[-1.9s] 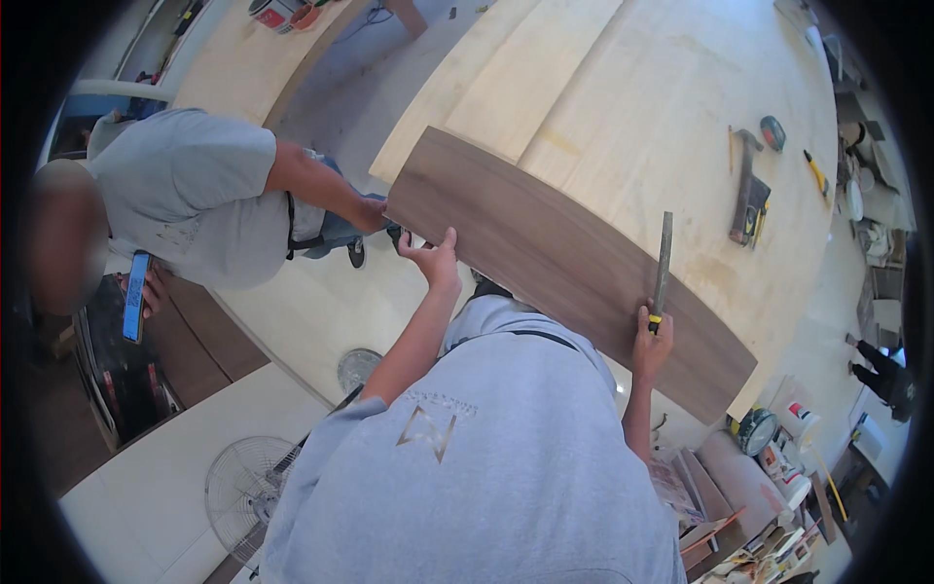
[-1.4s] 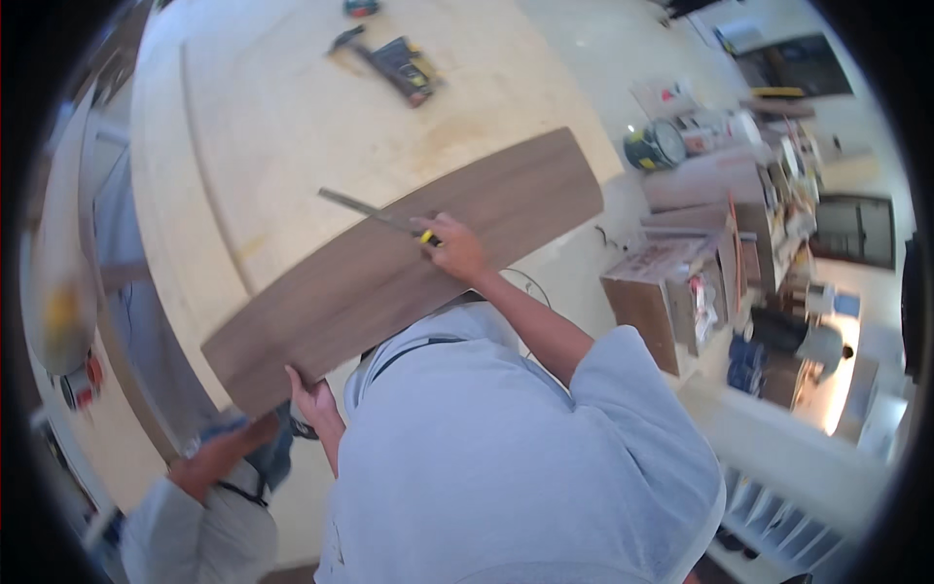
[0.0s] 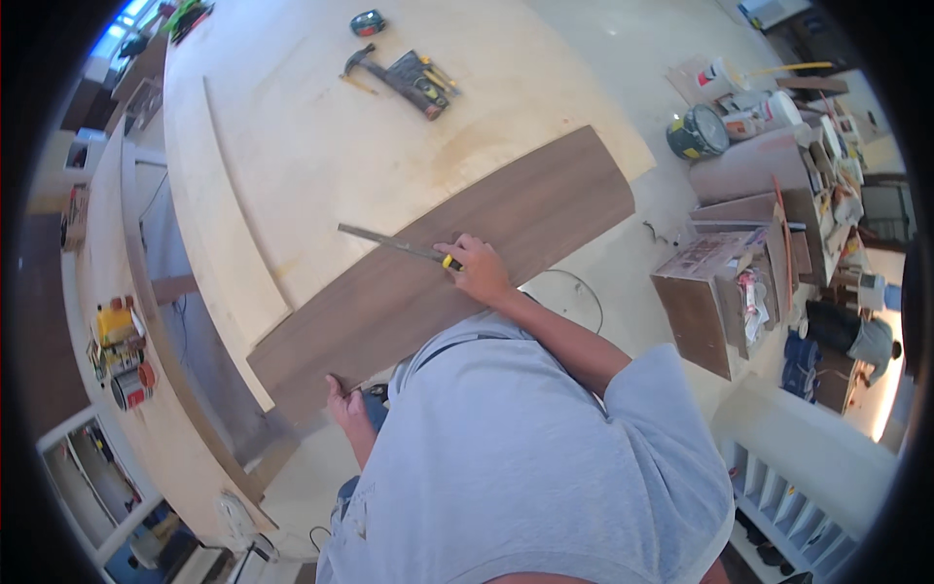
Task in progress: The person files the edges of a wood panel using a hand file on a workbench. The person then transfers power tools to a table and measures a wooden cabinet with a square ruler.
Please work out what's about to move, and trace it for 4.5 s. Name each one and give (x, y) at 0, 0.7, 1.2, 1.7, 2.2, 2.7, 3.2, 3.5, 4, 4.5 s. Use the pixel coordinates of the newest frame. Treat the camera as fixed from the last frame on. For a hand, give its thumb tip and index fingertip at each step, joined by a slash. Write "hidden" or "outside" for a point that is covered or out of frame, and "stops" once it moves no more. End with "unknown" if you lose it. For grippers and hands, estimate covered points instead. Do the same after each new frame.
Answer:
metal hand file with yellow-black handle: (401, 245) (404, 252) (354, 216) (339, 172) (347, 176) stops
long dark brown wood panel: (445, 267) (423, 279) (406, 286) (398, 285) (371, 304) (349, 324) (302, 330) stops
left hand: (323, 377)/(329, 370) (333, 376)/(335, 369) (344, 381)/(345, 378) (413, 439)/(406, 438) (406, 486)/(401, 480) (347, 486)/(342, 472) (262, 435)/(259, 422) (249, 410)/(254, 402) (210, 352)/(216, 344) (225, 337)/(233, 330)
right hand: (448, 271)/(437, 249) (448, 268)/(437, 248) (400, 229)/(394, 209) (373, 195)/(363, 168) (329, 296)/(329, 271) (348, 289)/(343, 266) (337, 295)/(343, 275) (335, 295)/(345, 273) (299, 344)/(320, 340) (311, 341)/(334, 332)

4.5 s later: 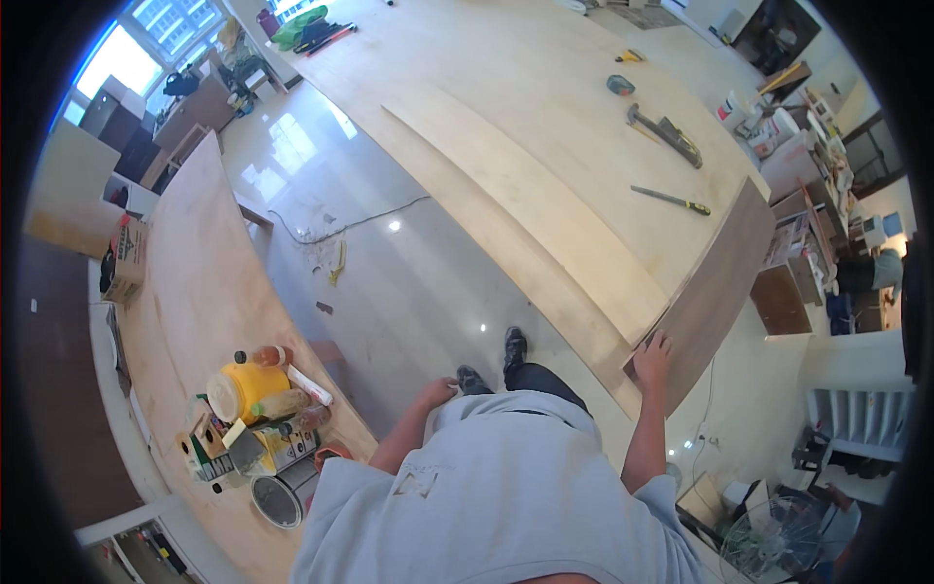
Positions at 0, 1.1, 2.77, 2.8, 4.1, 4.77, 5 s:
left hand: (455, 393)/(457, 384) (441, 370)/(444, 365) (483, 425)/(479, 420) (482, 426)/(478, 421) (471, 426)/(472, 418) (473, 416)/(471, 412) (474, 418)/(471, 413)
right hand: (641, 345)/(662, 329) (618, 342)/(648, 324) (648, 328)/(657, 316) (648, 328)/(656, 316) (645, 341)/(658, 334) (561, 258)/(570, 243) (545, 256)/(553, 243)

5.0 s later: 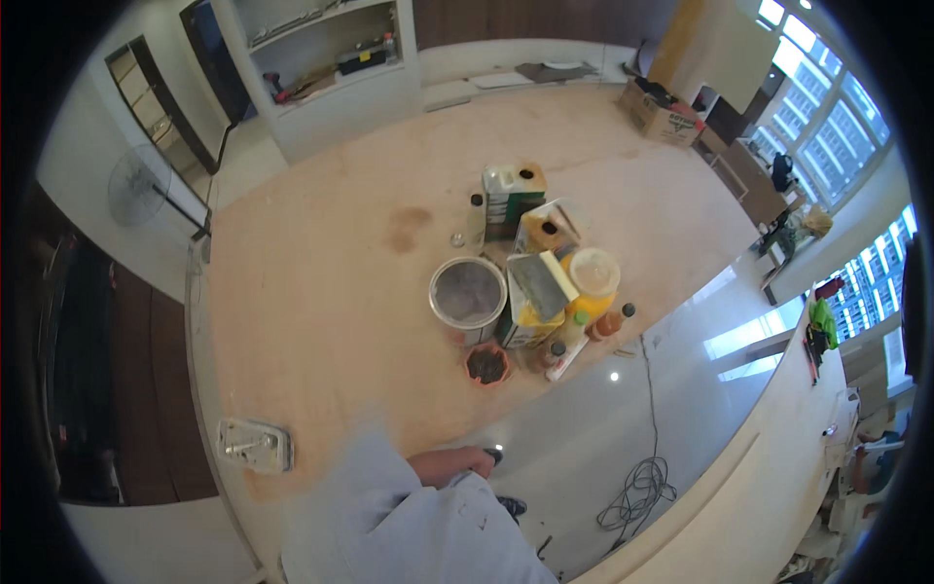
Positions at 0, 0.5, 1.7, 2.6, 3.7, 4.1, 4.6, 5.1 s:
left hand: (479, 486)/(481, 481) (476, 483)/(478, 481) (488, 437)/(491, 437) (490, 431)/(494, 435) (491, 433)/(493, 437) (500, 441)/(500, 444) (550, 557)/(542, 555) outside
right hand: (610, 564)/(617, 569) (604, 566)/(608, 570) outside outside outside outside outside outside

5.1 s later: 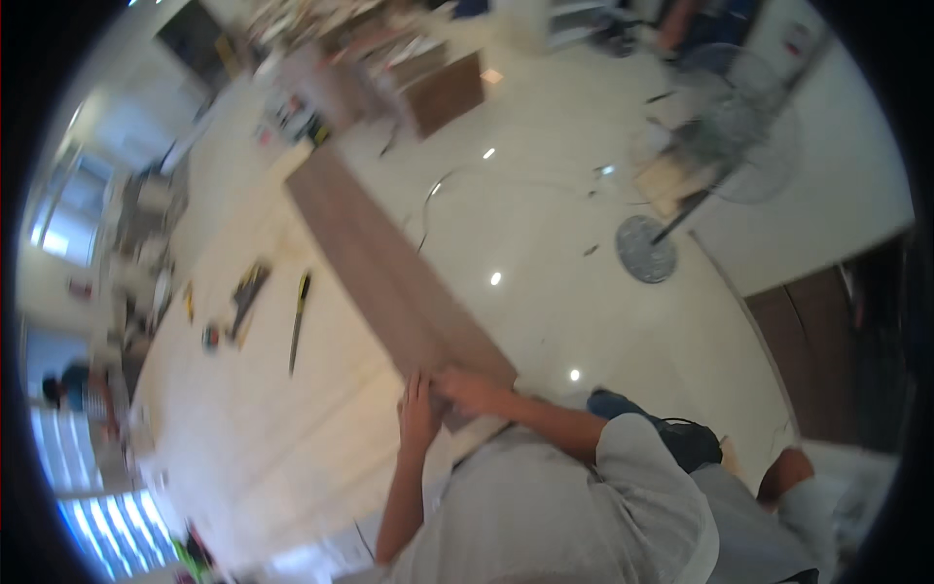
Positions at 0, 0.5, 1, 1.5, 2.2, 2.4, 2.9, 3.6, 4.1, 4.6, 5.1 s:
left hand: (438, 406)/(426, 377) (444, 401)/(435, 377) (445, 396)/(440, 375) (447, 395)/(441, 374) (443, 396)/(438, 374) (441, 396)/(436, 373) (442, 397)/(435, 376) (442, 402)/(430, 377) (437, 404)/(426, 375) (435, 389)/(419, 338) (416, 400)/(400, 347)
right hand: (457, 406)/(433, 387) (458, 404)/(432, 383) (504, 373)/(510, 339) (517, 365)/(528, 362) (523, 366)/(530, 371) (526, 365)/(530, 370) (525, 363)/(525, 367) (548, 370)/(547, 382) (586, 406)/(588, 408) (579, 387)/(584, 386) (567, 412)/(570, 415)

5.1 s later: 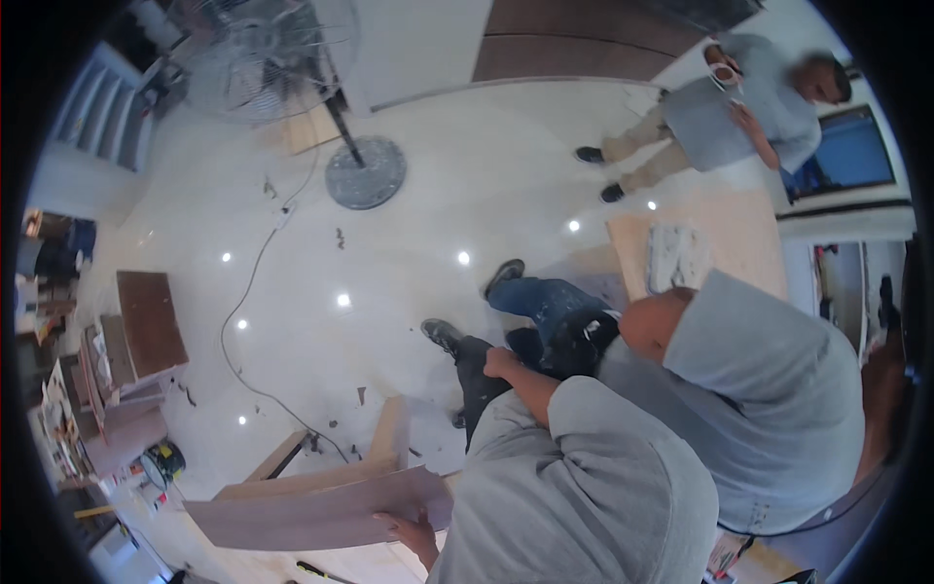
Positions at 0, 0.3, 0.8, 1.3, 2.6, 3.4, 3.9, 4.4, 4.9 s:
long dark brown wood panel: (318, 515) (315, 511) (311, 510) (296, 513) (315, 513) (338, 509) (323, 500) (328, 493) (331, 492)
left hand: (424, 514)/(373, 516) (435, 507)/(381, 510) (432, 491)/(383, 498) (428, 490)/(388, 497) (405, 463)/(401, 488) (435, 458)/(439, 444) (458, 449)/(459, 436) (452, 449)/(455, 440) (451, 453)/(451, 445)
right hand: (487, 368)/(492, 360) (471, 357)/(480, 347) (448, 345)/(463, 324) (369, 339)/(374, 325) (325, 388)/(322, 381) (287, 417)/(288, 413) (268, 497)/(264, 494) (277, 494)/(278, 511) (278, 496)/(278, 511)

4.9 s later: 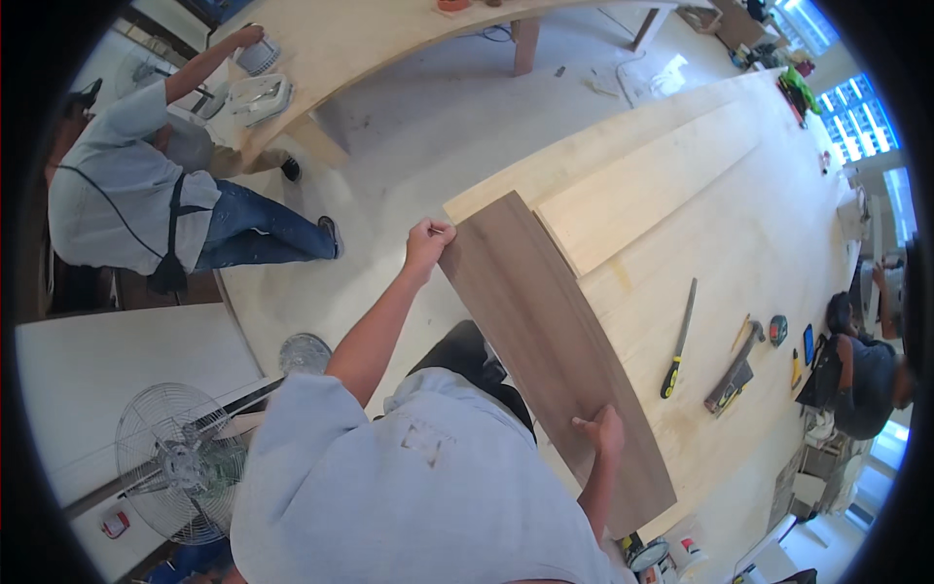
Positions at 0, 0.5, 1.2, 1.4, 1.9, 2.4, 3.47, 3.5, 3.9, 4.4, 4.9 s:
small orange cup of nails: (454, 4) (454, 4) outside outside outside outside hidden hidden hidden hidden hidden
left hand: (453, 229)/(448, 231) (441, 212)/(436, 221) (470, 19)/outside (456, 16)/outside (454, 43)/(444, 35) (533, 69)/(591, 64) (626, 48)/(632, 54) (631, 48)/(637, 54) (692, 24)/(696, 25) outside (723, 12)/(720, 12)
right hand: (573, 422)/(598, 423) (539, 281)/(553, 297) (540, 262)/(544, 288) (535, 268)/(539, 291) (525, 242)/(535, 266) (582, 138)/(580, 148) (721, 77)/(720, 82) (724, 78)/(723, 83) (725, 60)/(721, 66) (754, 36)/(752, 39) (765, 40)/(766, 44)

